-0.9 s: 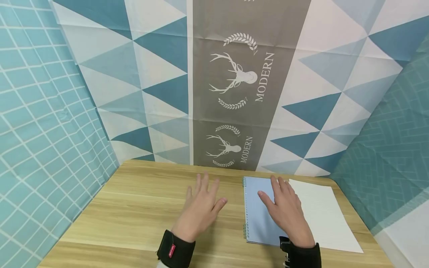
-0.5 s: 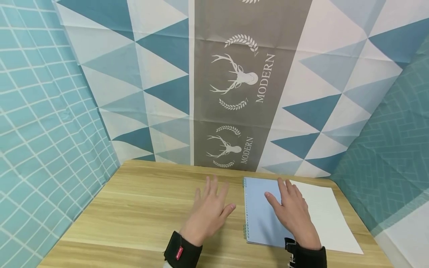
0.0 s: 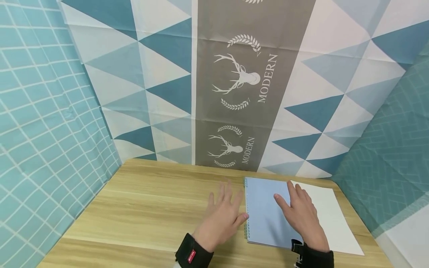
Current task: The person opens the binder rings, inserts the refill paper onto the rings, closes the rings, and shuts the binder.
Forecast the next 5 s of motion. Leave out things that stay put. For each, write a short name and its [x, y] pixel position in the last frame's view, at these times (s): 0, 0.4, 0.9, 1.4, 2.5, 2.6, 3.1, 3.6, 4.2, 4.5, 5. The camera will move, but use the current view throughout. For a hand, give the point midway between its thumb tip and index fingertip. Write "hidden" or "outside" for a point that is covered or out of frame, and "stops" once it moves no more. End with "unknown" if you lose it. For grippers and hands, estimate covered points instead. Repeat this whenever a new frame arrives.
light blue ring binder notebook: [271, 211] [271, 211] [271, 211] [271, 211] [271, 211] [271, 211] [270, 211] [267, 211] [258, 209] [253, 208] [243, 206]
left hand: [242, 204] [252, 214] [258, 225] [259, 233] [254, 241] [254, 239] [253, 240] [252, 239] [245, 233] [239, 228] [230, 222]
right hand: [280, 190] [280, 194] [279, 199] [276, 208] [273, 223] [274, 223] [273, 222] [270, 221] [260, 218] [254, 217] [246, 216]

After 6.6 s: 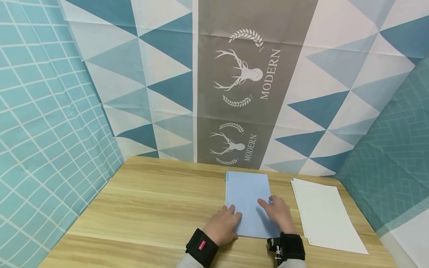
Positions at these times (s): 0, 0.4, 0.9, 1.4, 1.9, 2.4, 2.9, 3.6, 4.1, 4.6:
light blue ring binder notebook: [250, 205] [251, 206] [251, 208] [251, 207] [252, 205] [253, 203] [250, 201] [243, 201] [241, 202] [232, 200]
left hand: [236, 230] [235, 234] [235, 235] [235, 235] [236, 231] [236, 230] [245, 217] [235, 188] [219, 181] [198, 178]
right hand: [262, 201] [265, 203] [265, 203] [267, 201] [266, 200] [269, 195] [268, 182] [239, 184] [222, 201] [222, 220]

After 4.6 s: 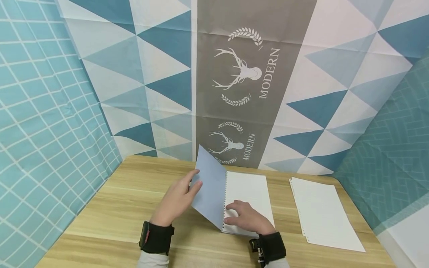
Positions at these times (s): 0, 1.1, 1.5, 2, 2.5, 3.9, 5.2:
left hand: [196, 178] [174, 199] [173, 205] [174, 207] [189, 208] [220, 221] [218, 223]
right hand: [221, 219] [221, 223] [222, 224] [222, 224] [222, 225] [227, 227] [220, 223]

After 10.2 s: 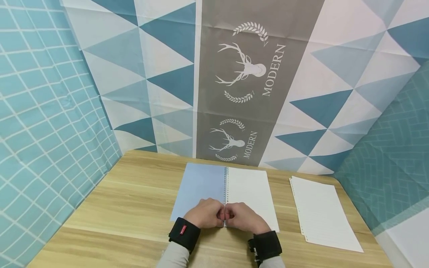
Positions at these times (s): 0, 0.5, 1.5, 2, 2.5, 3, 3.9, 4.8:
left hand: [218, 226] [217, 225] [218, 224] [219, 223] [219, 221] [220, 217] [221, 208] [220, 209]
right hand: [223, 224] [223, 223] [223, 223] [223, 222] [224, 222] [224, 216] [224, 214] [223, 211]

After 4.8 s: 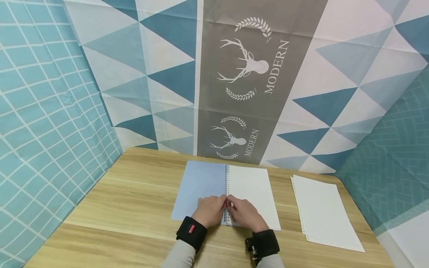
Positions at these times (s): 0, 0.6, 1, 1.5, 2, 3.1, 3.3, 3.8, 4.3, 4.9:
left hand: [221, 207] [220, 209] [221, 208] [220, 213] [216, 223] stops
right hand: [224, 209] [224, 209] [224, 210] [226, 213] [226, 222] [224, 221] stops

